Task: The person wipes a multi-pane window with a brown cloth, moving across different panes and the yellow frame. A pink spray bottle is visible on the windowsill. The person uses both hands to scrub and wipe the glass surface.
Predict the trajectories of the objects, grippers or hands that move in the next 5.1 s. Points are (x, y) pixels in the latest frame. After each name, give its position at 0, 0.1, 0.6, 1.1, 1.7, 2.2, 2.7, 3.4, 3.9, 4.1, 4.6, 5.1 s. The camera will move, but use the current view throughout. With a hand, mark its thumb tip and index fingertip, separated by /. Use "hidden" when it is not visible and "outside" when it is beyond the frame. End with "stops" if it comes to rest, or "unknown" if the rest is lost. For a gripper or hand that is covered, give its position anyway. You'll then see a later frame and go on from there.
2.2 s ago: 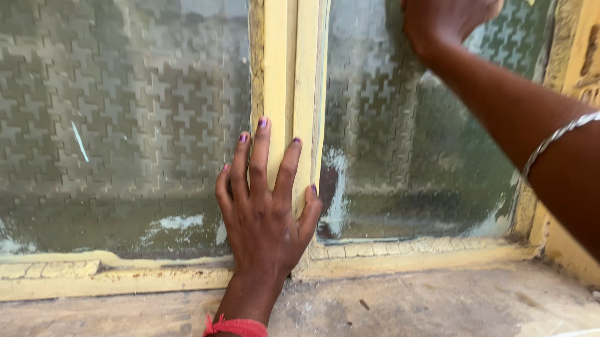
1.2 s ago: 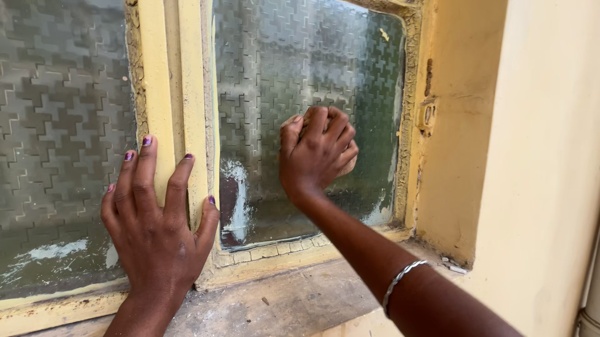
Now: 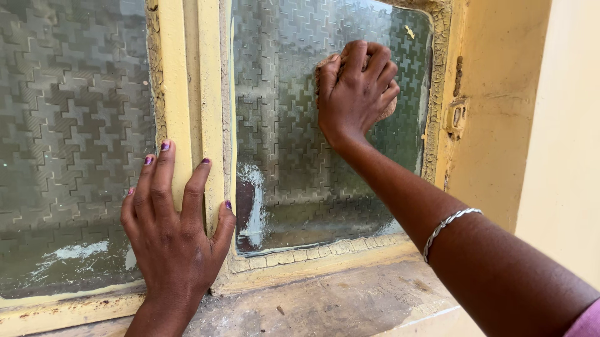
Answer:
brown cloth: (356, 86) (354, 91) (363, 77) (387, 45) (313, 138) outside (333, 122) (337, 124) (344, 109) (347, 105) (352, 91) (356, 81)
left hand: (223, 206)/(205, 164) (222, 207)/(204, 164) (225, 204)/(206, 161) (222, 207)/(203, 164) (220, 208)/(198, 162) (225, 210)/(203, 164) (219, 204)/(199, 161) (213, 210)/(192, 165) (214, 211)/(194, 168) stops
right hand: (336, 61)/(349, 55) (335, 64)/(347, 60) (343, 50)/(359, 45) (372, 23)/(389, 16) (269, 122)/(286, 113) outside (305, 104)/(317, 96) (311, 108)/(322, 99) (319, 95)/(328, 85) (322, 92)/(329, 81) (328, 78)/(337, 69) (335, 70)/(344, 60)

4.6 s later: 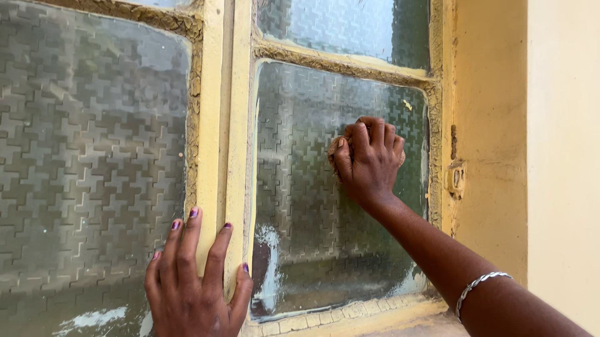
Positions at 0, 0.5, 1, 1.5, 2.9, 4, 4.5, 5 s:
brown cloth: (364, 154) (367, 145) (369, 139) (397, 118) hidden (322, 250) (301, 247) (264, 276)
left hand: (239, 270)/(224, 228) (238, 268)/(224, 226) (241, 265)/(225, 224) (245, 267)/(225, 220) (254, 261)/(231, 209) (225, 269)/(193, 216) (226, 271)/(198, 216) (242, 280)/(242, 255)
right hand: (343, 142)/(350, 135) (348, 136)/(356, 128) (353, 133)/(358, 122) (387, 103)/(398, 100) unknown

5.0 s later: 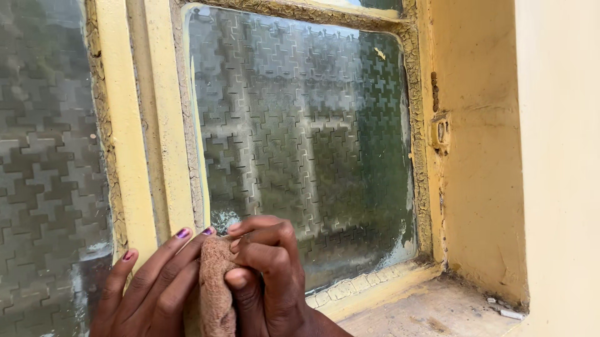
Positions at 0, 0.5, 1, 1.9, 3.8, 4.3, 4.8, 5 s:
brown cloth: (217, 286) (218, 297) (241, 294) (43, 271) outside outside outside (14, 321)
left hand: (198, 290)/(193, 260) (209, 300)/(198, 281) (207, 310)/(186, 285) (21, 282)/(24, 217) outside outside outside (102, 323)/(77, 248)
right hand: (232, 271)/(237, 258) (243, 281)/(243, 274) (261, 254)/(263, 253) (270, 218)/(283, 180) (266, 222)/(275, 186) (269, 226)/(277, 191) (266, 225)/(275, 190) (264, 228)/(271, 193)

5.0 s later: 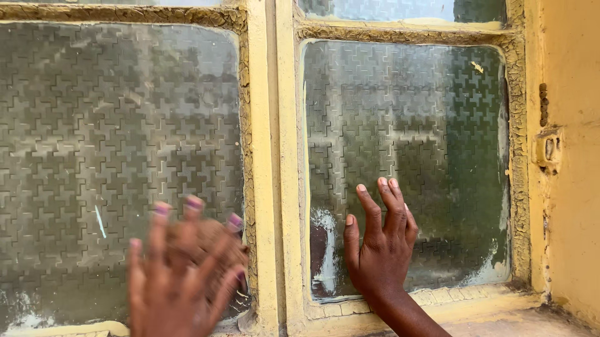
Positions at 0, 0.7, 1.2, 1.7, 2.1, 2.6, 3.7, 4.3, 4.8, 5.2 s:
brown cloth: (200, 253) (91, 30) (115, 89) (164, 122) (117, 48) (172, 111) (205, 76) (205, 103) (208, 143) (214, 186)
left hand: (242, 267)/(232, 213) (135, 30)/outside (150, 88)/(104, 26) (204, 115)/(165, 61) (158, 31)/outside (216, 102)/(185, 51) (243, 66)/(216, 16) (245, 100)/(231, 50) (246, 144)/(234, 94) (249, 195)/(243, 147)
right hand: (353, 219)/(361, 190) (352, 44)/outside (356, 44)/(370, 0) (357, 48)/(373, 1) (357, 49)/(373, 3) (357, 50)/(374, 1) (357, 52)/(373, 6) (359, 51)/(374, 8) (359, 54)/(373, 10) (360, 57)/(372, 15)

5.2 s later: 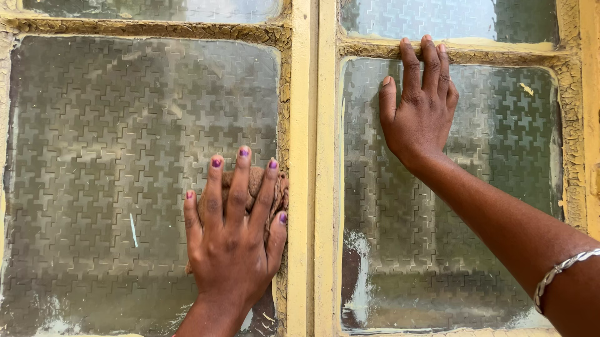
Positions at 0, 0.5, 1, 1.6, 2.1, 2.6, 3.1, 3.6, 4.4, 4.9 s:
brown cloth: (244, 204) (241, 262) (193, 63) (190, 199) (220, 204) (393, 80) (381, 64) (376, 61) (400, 63) (412, 99)
left hand: (276, 215)/(273, 168) (271, 278)/(274, 233) (221, 56)/(186, 2) (220, 208)/(211, 161) (248, 207)/(193, 172) (342, 95)/(320, 28) (330, 103)/(316, 55) (305, 103)/(306, 45) (305, 103)/(301, 53) (302, 102)/(301, 49)
right hand: (391, 83)/(406, 43) (380, 138)/(393, 97) (374, 183)/(381, 140) (378, 180)/(385, 143) (357, 232)/(350, 212) (396, 107)/(409, 69) (376, 85)/(387, 50) (377, 84)/(391, 57) (385, 52)/(399, 45) (392, 90)/(410, 87)

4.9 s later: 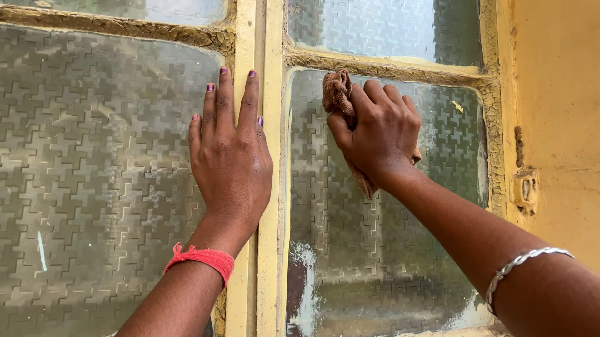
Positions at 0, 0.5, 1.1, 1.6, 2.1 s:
brown cloth: (358, 122) (387, 78) (383, 135) (410, 104) (405, 110)
left hand: (254, 123)/(251, 73) (265, 120)/(260, 73) (263, 122)/(248, 68) (259, 96)/(236, 75) (266, 88)/(234, 44)
right hand: (340, 112)/(356, 111) (369, 65)/(386, 75) (363, 125)/(382, 122) (397, 85)/(407, 96) (400, 105)/(407, 109)

